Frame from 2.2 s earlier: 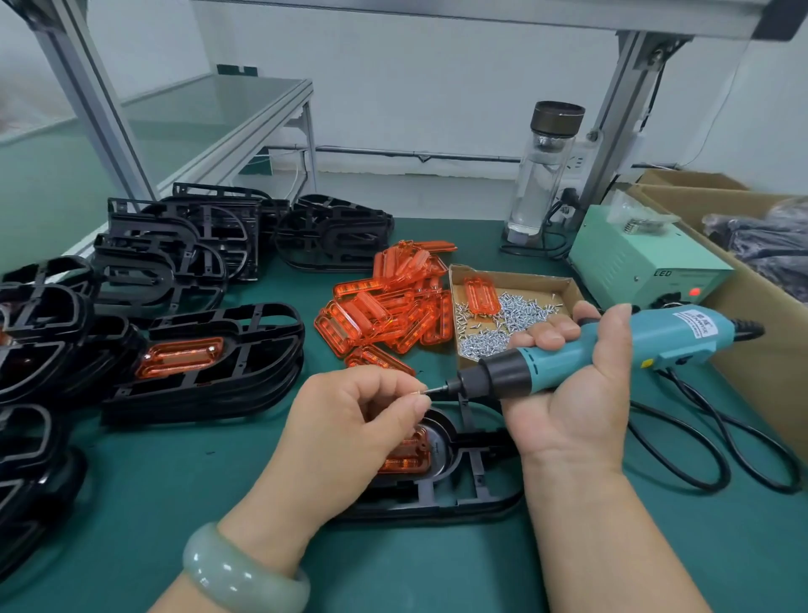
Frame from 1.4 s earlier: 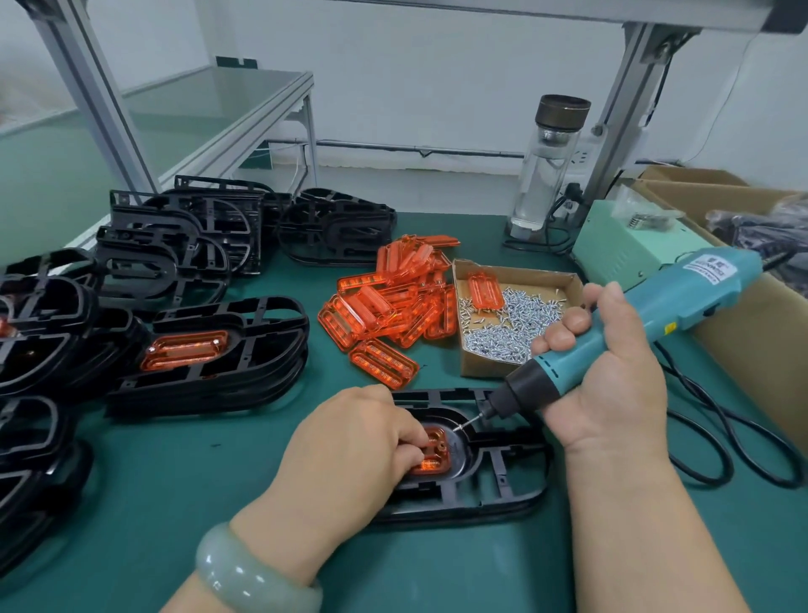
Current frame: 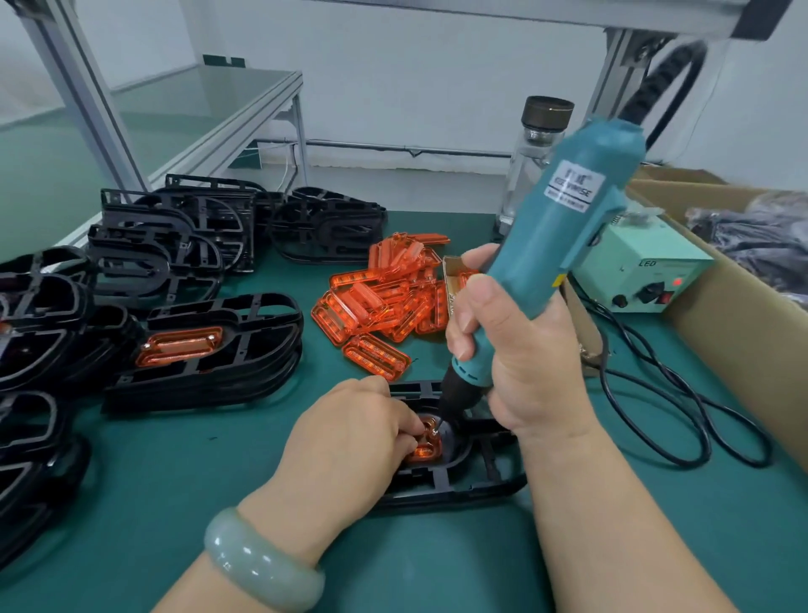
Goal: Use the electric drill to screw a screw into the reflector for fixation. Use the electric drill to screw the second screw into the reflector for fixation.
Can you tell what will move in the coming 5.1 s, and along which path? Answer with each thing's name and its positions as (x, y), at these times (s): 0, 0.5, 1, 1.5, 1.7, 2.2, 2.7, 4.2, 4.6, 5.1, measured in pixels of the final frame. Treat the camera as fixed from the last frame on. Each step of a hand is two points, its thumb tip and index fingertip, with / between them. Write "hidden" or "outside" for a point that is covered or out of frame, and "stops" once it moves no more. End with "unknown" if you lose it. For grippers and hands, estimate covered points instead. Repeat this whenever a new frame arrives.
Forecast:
teal electric screwdriver: (543, 246) (555, 260) (542, 257) (558, 269) (577, 274) (619, 287) (601, 316) (601, 323) stops
left hand: (424, 425)/(436, 406) (424, 422)/(435, 406) (424, 422)/(436, 405) (424, 419)/(433, 404) (426, 418)/(434, 401) (426, 416)/(436, 396) (421, 413)/(438, 404) (489, 312)/(502, 318) (496, 298)/(507, 298) (495, 287)/(513, 287)
right hand: (459, 273)/(465, 261) (483, 278)/(488, 271) (465, 281)/(470, 267) (478, 285)/(480, 257) (503, 288)/(497, 265) (558, 273)/(558, 259) (574, 284)/(567, 280) (595, 286)/(583, 284) stops

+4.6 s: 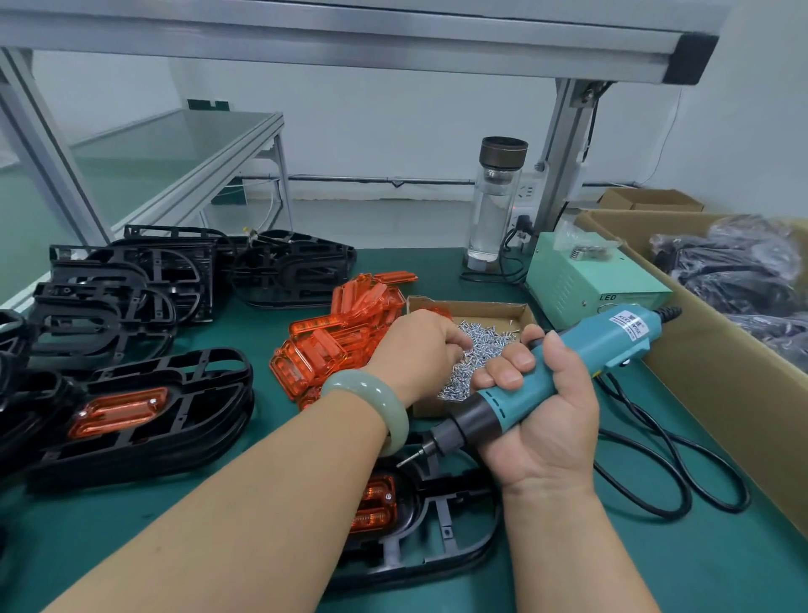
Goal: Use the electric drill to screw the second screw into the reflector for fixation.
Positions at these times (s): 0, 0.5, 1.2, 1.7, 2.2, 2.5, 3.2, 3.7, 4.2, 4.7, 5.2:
teal electric screwdriver: (553, 374) (552, 374) (540, 378) (526, 392) (525, 393) (526, 392) (530, 390) stops
small silver screw: hidden hidden (368, 363) (339, 417) (349, 435) (351, 437) (358, 433) (364, 428) stops
left hand: (457, 341)/(469, 339) (454, 330)/(470, 331) (354, 370)/(367, 364) (334, 429)/(346, 420) (350, 442)/(365, 438) (350, 441)/(369, 440) (349, 437)/(371, 431) (358, 419)/(374, 438) (358, 416)/(368, 442) (370, 438)/(368, 402) (360, 431)/(369, 436)
right hand: (543, 334)/(531, 333) (541, 336)/(530, 333) (534, 332)/(524, 338) (532, 337)/(519, 347) (542, 336)/(520, 348) (539, 337)/(520, 348) (534, 336)/(522, 347) (535, 339)/(522, 351) (531, 335)/(521, 355) (546, 337)/(528, 355) (533, 338)/(522, 358)

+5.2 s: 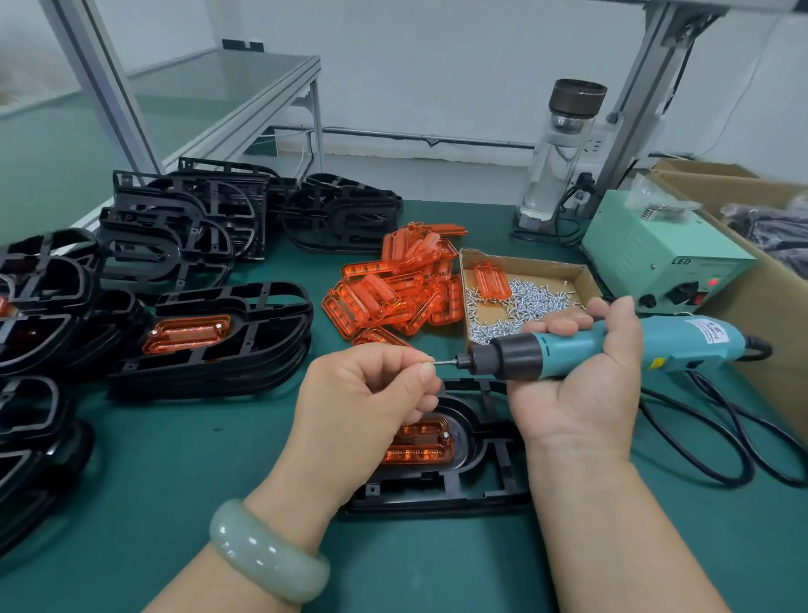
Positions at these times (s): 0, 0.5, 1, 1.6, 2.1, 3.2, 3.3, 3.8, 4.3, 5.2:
teal electric screwdriver: (606, 348) (621, 344) (593, 319) (569, 288) (559, 282) (505, 251) (502, 251) (497, 248) (511, 257) (614, 276)
small silver screw: (432, 363) (439, 367) (412, 427) (397, 434) (397, 437) stops
left hand: (426, 368)/(438, 372) (374, 424)/(374, 412) (415, 468)/(414, 413) (414, 466)/(411, 416) (414, 463)/(411, 416) (414, 458)/(410, 410) (415, 458)/(409, 413) (416, 456)/(410, 412) (417, 457)/(406, 412) (416, 459)/(415, 410)
right hand: (614, 289)/(599, 309) (622, 285)/(611, 306) (549, 278)/(548, 296) (494, 275)/(501, 273) (479, 278)/(487, 274) (409, 287)/(413, 265) (408, 285)/(410, 257) (401, 290)/(422, 278) (429, 284)/(427, 259) (576, 251)/(564, 246)

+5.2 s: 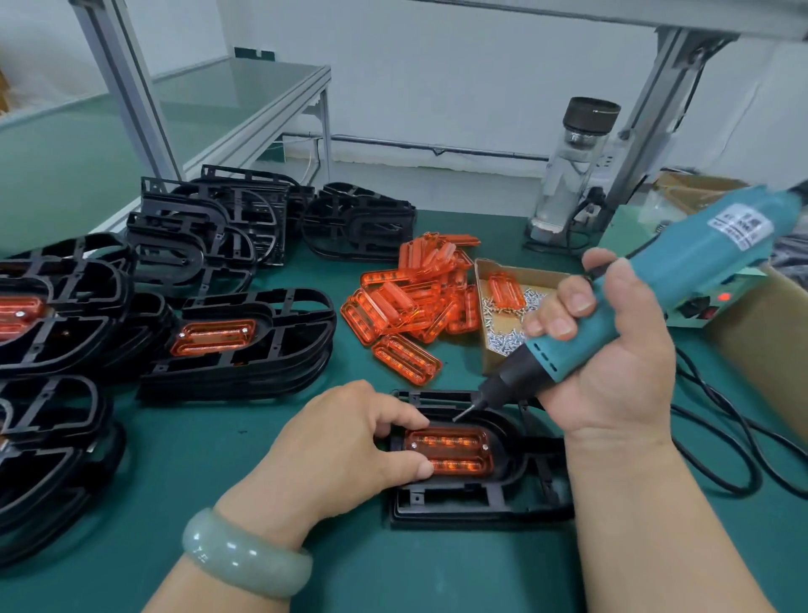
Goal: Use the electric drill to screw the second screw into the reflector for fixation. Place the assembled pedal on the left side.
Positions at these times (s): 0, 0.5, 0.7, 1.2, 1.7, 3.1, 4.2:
teal electric screwdriver: (638, 291) (663, 320) (657, 328) (655, 335) (648, 338) (604, 342) (600, 326)
black plastic pedal base: (480, 461) (480, 461) (493, 458) (504, 452) (475, 477) (240, 313) (253, 296)
orange reflector: (449, 451) (449, 451) (457, 442) hidden hidden (244, 310) (218, 311)
black plastic pedal base: (189, 255) (189, 255) (189, 255) (189, 255) (189, 255) (189, 255) (190, 227)
left hand: (438, 465)/(436, 417) (448, 424)/(447, 383) (505, 467)/(507, 367) (529, 502)/(537, 377) (495, 485)/(518, 389) (278, 362)/(310, 260) (216, 224)/(254, 217)
right hand: (600, 266)/(589, 261) (652, 280)/(635, 278) (663, 281)/(639, 280) (692, 285)/(645, 280) (682, 288)/(639, 285) (611, 291)/(594, 298) (631, 287)/(584, 286)

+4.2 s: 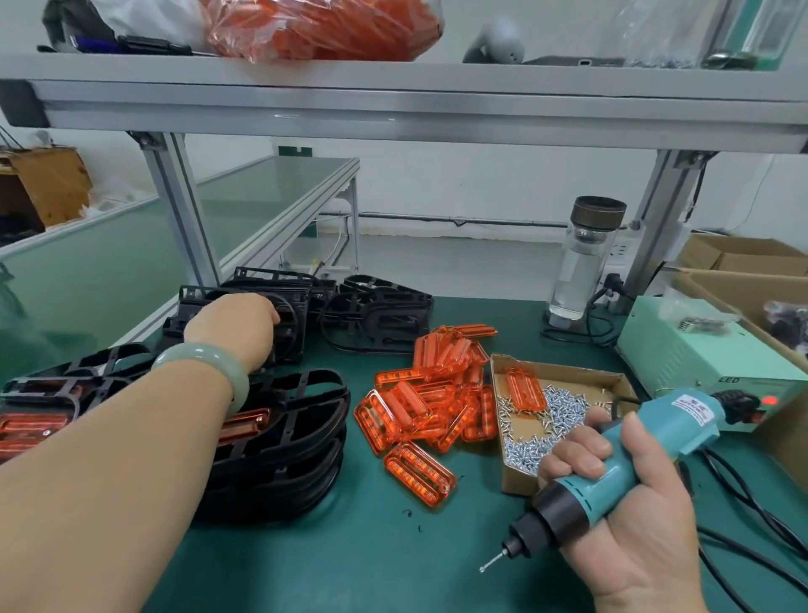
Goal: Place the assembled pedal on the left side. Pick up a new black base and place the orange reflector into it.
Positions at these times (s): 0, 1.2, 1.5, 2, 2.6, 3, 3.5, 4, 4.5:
teal electric screwdriver: (621, 465) (611, 468) (616, 468) (629, 466) (659, 465) (684, 474) (666, 467) (674, 471) (661, 466)
black plastic pedal base: (215, 339) (252, 315) (256, 252) (436, 316) (430, 502) (440, 611) (451, 600) (460, 599) (460, 599)
orange reflector: (419, 474) (419, 474) (419, 474) (419, 474) (419, 474) (419, 474) (419, 474) (419, 474) (438, 478)
left hand: (240, 331)/(276, 319) (211, 256)/(222, 250) (194, 183)/(215, 207) (403, 210)/(395, 231) (487, 387)/(471, 396) (527, 517)/(513, 515) (534, 512)/(526, 512) (451, 424)/(456, 404) (441, 450)/(414, 437)
right hand: (648, 433)/(602, 408) (616, 409)/(590, 415) (621, 409)/(593, 415) (638, 410)/(607, 414) (671, 409)/(630, 407) (707, 412)/(650, 407) (681, 410)/(637, 412) (702, 426)/(640, 409) (672, 411)/(633, 411)

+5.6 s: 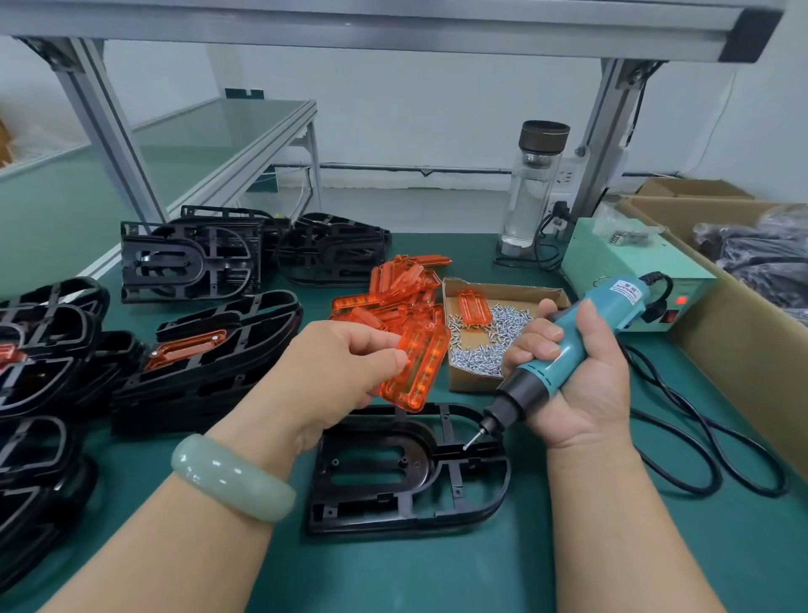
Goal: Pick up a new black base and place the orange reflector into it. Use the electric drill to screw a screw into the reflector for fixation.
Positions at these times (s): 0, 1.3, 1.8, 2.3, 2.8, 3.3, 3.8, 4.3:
orange reflector: (414, 367) (378, 464) (373, 463) (372, 464) (373, 468) (372, 467) (403, 469) (403, 469)
left hand: (406, 352)/(407, 345) (384, 425)/(381, 428) (364, 447)/(368, 443) (364, 458)/(363, 460) (364, 457)/(366, 454) (376, 428)/(367, 440) (474, 325)/(514, 299) (474, 338)/(480, 346)

